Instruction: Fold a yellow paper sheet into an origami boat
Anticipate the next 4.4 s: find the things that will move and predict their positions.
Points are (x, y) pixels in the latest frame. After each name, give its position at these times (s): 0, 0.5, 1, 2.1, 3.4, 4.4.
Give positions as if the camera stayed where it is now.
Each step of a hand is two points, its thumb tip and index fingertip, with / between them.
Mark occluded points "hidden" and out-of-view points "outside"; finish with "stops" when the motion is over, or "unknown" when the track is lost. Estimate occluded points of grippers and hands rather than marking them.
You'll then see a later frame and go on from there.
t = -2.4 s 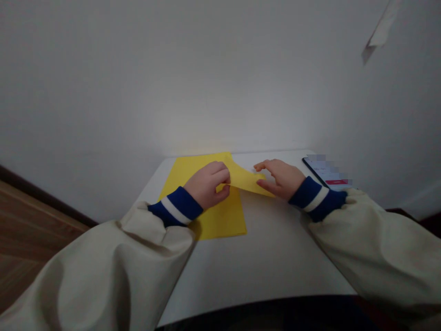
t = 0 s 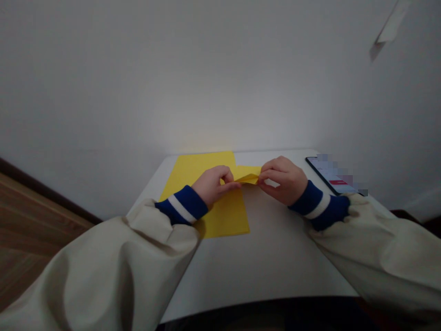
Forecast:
folded yellow paper sheet: (247, 176) (244, 180) (243, 179) (252, 192) stops
left hand: (240, 183)/(230, 185) (233, 177)/(234, 168) unknown
right hand: (261, 180)/(260, 183) (260, 186)/(260, 189) (261, 197)/(249, 185) (265, 196)/(265, 196) (260, 190)/(267, 189) (258, 186)/(266, 188)

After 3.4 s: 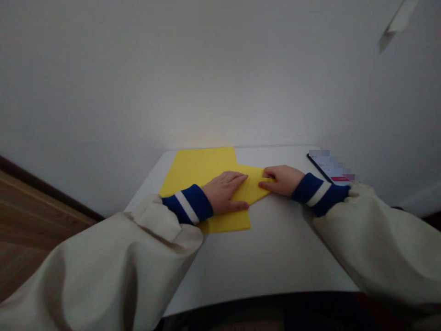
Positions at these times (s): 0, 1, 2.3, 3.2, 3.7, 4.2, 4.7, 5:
right hand: (259, 184)/(267, 183) (257, 179)/(265, 182) (258, 180)/(264, 179) (259, 179)/(265, 180) (259, 179)/(266, 180) (258, 179)/(265, 180) (259, 179)/(264, 179) (257, 187)/(252, 187)

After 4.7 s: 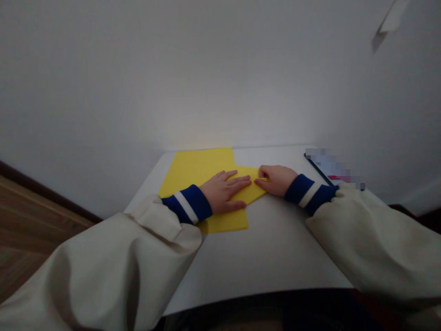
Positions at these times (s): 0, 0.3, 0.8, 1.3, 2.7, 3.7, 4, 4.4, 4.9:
folded yellow paper sheet: (249, 186) (244, 184) (244, 182) (246, 186) (247, 183) (236, 147) (235, 156) (242, 178) (256, 193)
left hand: (246, 206)/(251, 182) (245, 204)/(249, 181) (244, 203)/(249, 179) (240, 207)/(246, 180) (241, 209)/(245, 178) (218, 154)/(222, 147) (219, 163)/(215, 149) (212, 163)/(194, 146) (239, 202)/(243, 178)
right hand: (257, 180)/(262, 179) (254, 187)/(250, 188) (256, 199)/(247, 206) (267, 192)/(265, 199) (264, 186)/(265, 187) (255, 174)/(254, 158) (259, 166)/(258, 161) (259, 167)/(260, 159) (264, 174)/(261, 171)

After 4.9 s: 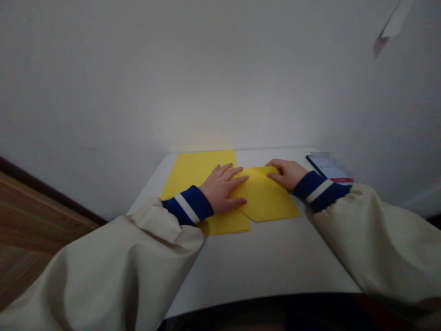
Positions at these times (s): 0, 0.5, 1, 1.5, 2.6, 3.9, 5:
folded yellow paper sheet: (260, 193) (258, 186) (253, 186) (250, 188) (252, 185) (248, 179) (249, 182)
left hand: (244, 202)/(247, 178) (241, 196)/(242, 177) (244, 203)/(239, 176) (245, 214)/(244, 178) (254, 207)/(245, 174) stops
right hand: (269, 174)/(265, 171) (279, 169)/(262, 158) (268, 181)/(262, 181) (263, 195)/(261, 193) (259, 182)/(262, 179) (255, 199)/(251, 203) (262, 197)/(258, 202)

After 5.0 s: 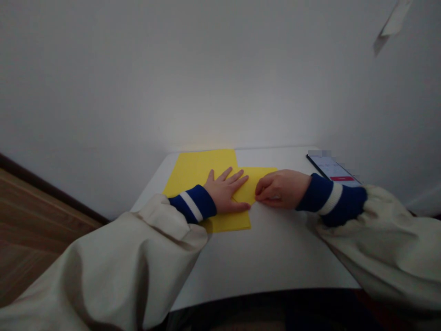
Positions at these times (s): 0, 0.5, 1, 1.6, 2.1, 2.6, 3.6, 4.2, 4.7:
folded yellow paper sheet: (249, 184) (250, 184) (250, 184) (247, 183) (246, 184) (247, 184) (246, 179) (247, 174) (247, 188)

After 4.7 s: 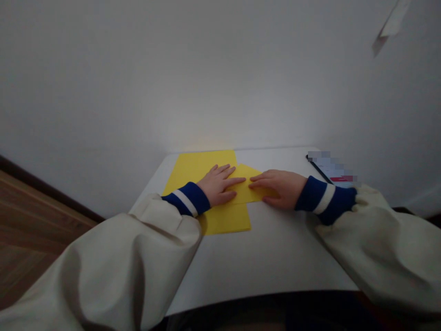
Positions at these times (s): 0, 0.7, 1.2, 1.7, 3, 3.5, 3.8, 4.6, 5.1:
folded yellow paper sheet: (246, 188) (249, 181) (251, 183) (250, 193) (245, 197) (245, 194) stops
left hand: (233, 193)/(243, 180) (242, 193)/(247, 185) (244, 195)/(245, 192) (236, 188)/(233, 192) (241, 196)/(235, 191) (235, 194)/(229, 190) (232, 194)/(230, 189) (239, 191)/(235, 182) (243, 190)/(243, 178)
right hand: (264, 199)/(250, 186) (261, 196)/(252, 189) (262, 191)/(262, 191) (266, 186)/(268, 187) (257, 197)/(253, 189) (251, 187)/(253, 187) (252, 188)/(254, 188) (251, 188)/(250, 183) (249, 193)/(250, 182)

